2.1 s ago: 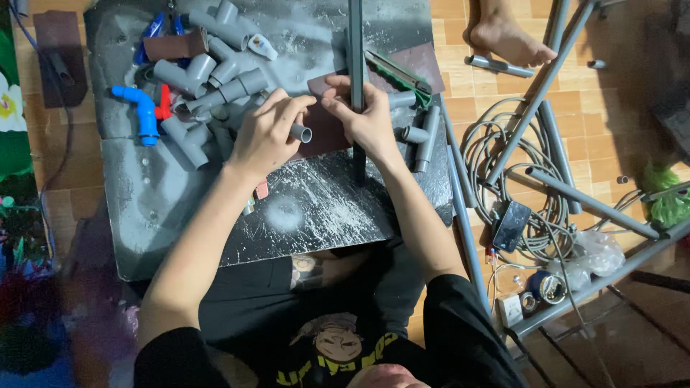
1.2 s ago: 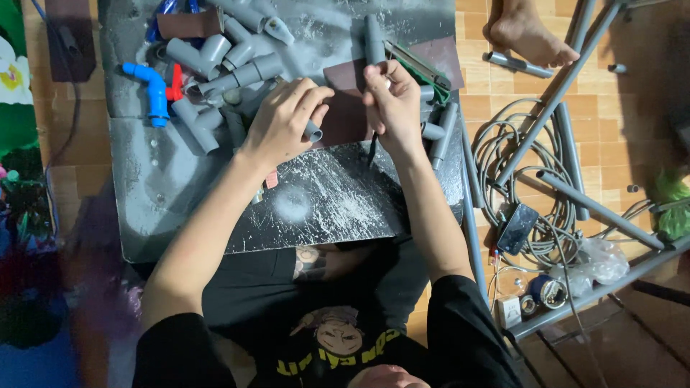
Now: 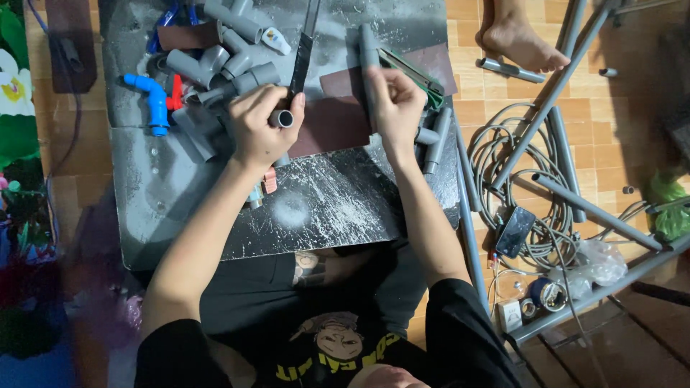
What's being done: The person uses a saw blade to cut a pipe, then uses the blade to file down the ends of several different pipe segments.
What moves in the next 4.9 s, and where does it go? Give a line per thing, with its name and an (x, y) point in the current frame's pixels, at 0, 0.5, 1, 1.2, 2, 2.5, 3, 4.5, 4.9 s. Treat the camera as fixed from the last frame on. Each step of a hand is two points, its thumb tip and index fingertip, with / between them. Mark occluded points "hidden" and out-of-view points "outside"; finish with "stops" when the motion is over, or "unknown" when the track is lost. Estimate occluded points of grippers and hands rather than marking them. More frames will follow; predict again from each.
hacksaw blade with black taped handle: (310, 22) (315, 28) (366, 61) (389, 64) (392, 77) (350, 37) (323, 80) (349, 32) (345, 28)
short gray PVC pipe segment: (280, 119) (281, 119) (293, 133) (295, 138) (269, 121) (256, 110) (285, 136) (291, 122) (293, 119)
left hand: (300, 92)/(286, 102) (301, 94)/(289, 101) (320, 121)/(305, 118) (323, 130)/(312, 125) (304, 122)/(299, 126) (292, 98)/(288, 106) (310, 106)/(302, 97) (313, 97)/(304, 78) (313, 97)/(303, 76)
right hand: (375, 72)/(368, 77) (358, 81)/(363, 64) (341, 106)/(341, 101) (352, 93)/(350, 90) (451, 58)/(444, 67) (378, 71)/(380, 72) (369, 76)/(368, 59) (397, 68)/(381, 79) (395, 65)/(381, 73)

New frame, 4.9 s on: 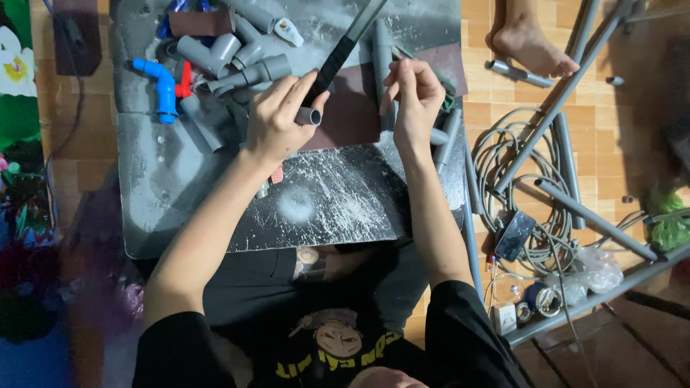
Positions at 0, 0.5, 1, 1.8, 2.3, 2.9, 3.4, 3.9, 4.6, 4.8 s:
hacksaw blade with black taped handle: (360, 24) (375, 30) (379, 31) (387, 33) (421, 58) (429, 58) (403, 70) (399, 67) (389, 56) (387, 53)
short gray PVC pipe segment: (302, 114) (302, 117) (303, 117) (303, 117) (313, 127) (310, 116) (303, 117) (301, 112) (294, 110) (293, 109)
left hand: (323, 92)/(314, 71) (326, 97)/(319, 76) (326, 96)/(319, 75) (326, 98)/(323, 72) (335, 111)/(333, 88) (331, 102)/(330, 77) (324, 89)/(323, 69) (319, 89)/(320, 64) (314, 86)/(310, 62) (314, 85)/(309, 62)
right hand: (407, 64)/(392, 71) (390, 66)/(383, 76) (396, 63)/(385, 83) (383, 69)/(380, 85) (352, 92)/(350, 85) (419, 62)/(411, 70) (383, 74)/(375, 78) (449, 57)/(443, 58) (483, 58)/(463, 68) (397, 64)/(398, 55)

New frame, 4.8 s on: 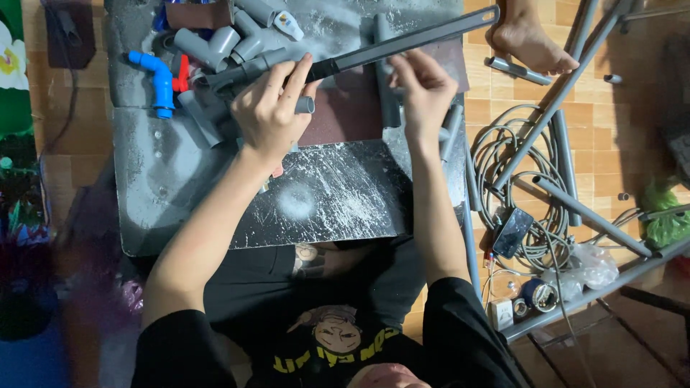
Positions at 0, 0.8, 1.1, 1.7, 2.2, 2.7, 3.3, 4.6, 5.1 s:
hacksaw blade with black taped handle: (388, 47) (398, 48) (403, 58) (422, 45) (410, 40) (401, 42) (397, 42) (320, 67) (315, 76)
short gray PVC pipe segment: (292, 105) (295, 108) (306, 119) (326, 116) (328, 106) (328, 107) (330, 104) (286, 70) (294, 76)
left hand: (313, 80)/(308, 56) (316, 84)/(312, 62) (326, 100)/(326, 80) (327, 127)/(328, 107) (328, 116)/(330, 100) (330, 118)/(332, 101) (324, 114)/(331, 103) (298, 67)/(284, 44) (307, 79)/(293, 62)
right hand: (398, 59)/(399, 50) (337, 102)/(341, 83) (341, 92)/(341, 82) (412, 57)/(397, 72) (399, 58)/(390, 79) (389, 61)/(383, 83) (387, 63)/(383, 85) (345, 113)/(335, 67) (338, 109)/(336, 69)

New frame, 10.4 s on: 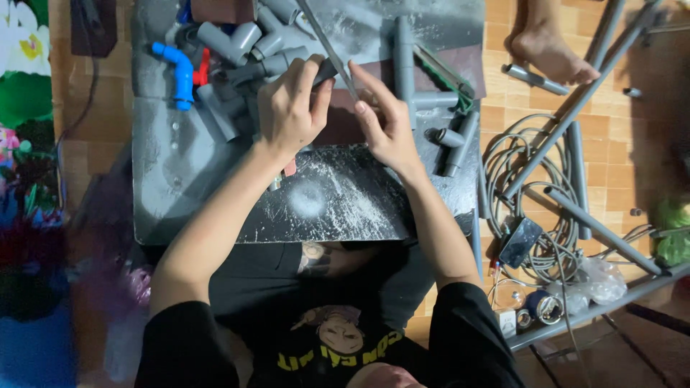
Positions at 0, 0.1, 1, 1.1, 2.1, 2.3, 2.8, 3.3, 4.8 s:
hacksaw blade with black taped handle: (342, 71) (341, 66) (340, 67) (342, 70) (340, 67) (340, 61) (348, 59) (378, 59) (401, 54)
short gray PVC pipe segment: (317, 78) (317, 77) (319, 77) (318, 75) (316, 75) (317, 76) (317, 73) (315, 71) (373, 98)
left hand: (329, 76)/(320, 60) (330, 76)/(323, 61) (332, 78)/(324, 61) (331, 76)/(324, 60) (330, 77)/(320, 60) (330, 76)/(322, 58) (331, 75)/(320, 58) (319, 82)/(314, 54) (382, 99)/(390, 81)
right hand: (356, 103)/(355, 63) (358, 103)/(353, 66) (359, 104)/(351, 66) (358, 103)/(351, 66) (356, 104)/(350, 67) (358, 104)/(350, 69) (361, 97)/(357, 63) (385, 75)/(382, 53) (371, 89)/(407, 46)

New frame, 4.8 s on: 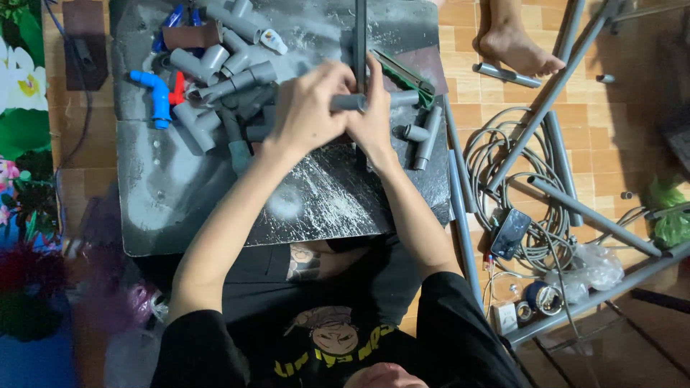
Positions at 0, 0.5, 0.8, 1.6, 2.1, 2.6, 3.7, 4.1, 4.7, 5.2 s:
hacksaw blade with black taped handle: (360, 59) (364, 55) (359, 58) (369, 56) (373, 44) (368, 48) (359, 52) (360, 53) (357, 56) (343, 61)
short gray PVC pipe segment: (336, 102) (314, 93) (318, 87) (321, 92) (321, 92) (318, 93) (309, 104) (312, 112) stops
left hand: (345, 102)/(349, 85) (319, 101)/(321, 79) (321, 100)/(322, 75) (255, 19)/(249, 25) (294, 74)/(301, 45) (320, 103)/(318, 82) (319, 108)/(318, 88) (323, 119)/(317, 98) (319, 126)/(317, 99) (319, 112)/(317, 104)
right hand: (337, 95)/(364, 51) (347, 80)/(358, 51) (347, 78)/(355, 53) (357, 70)/(358, 52) (355, 71)/(361, 50) (348, 74)/(357, 52) (357, 78)/(354, 53) (361, 80)/(355, 55) (356, 84)/(355, 63) (347, 89)/(345, 69)

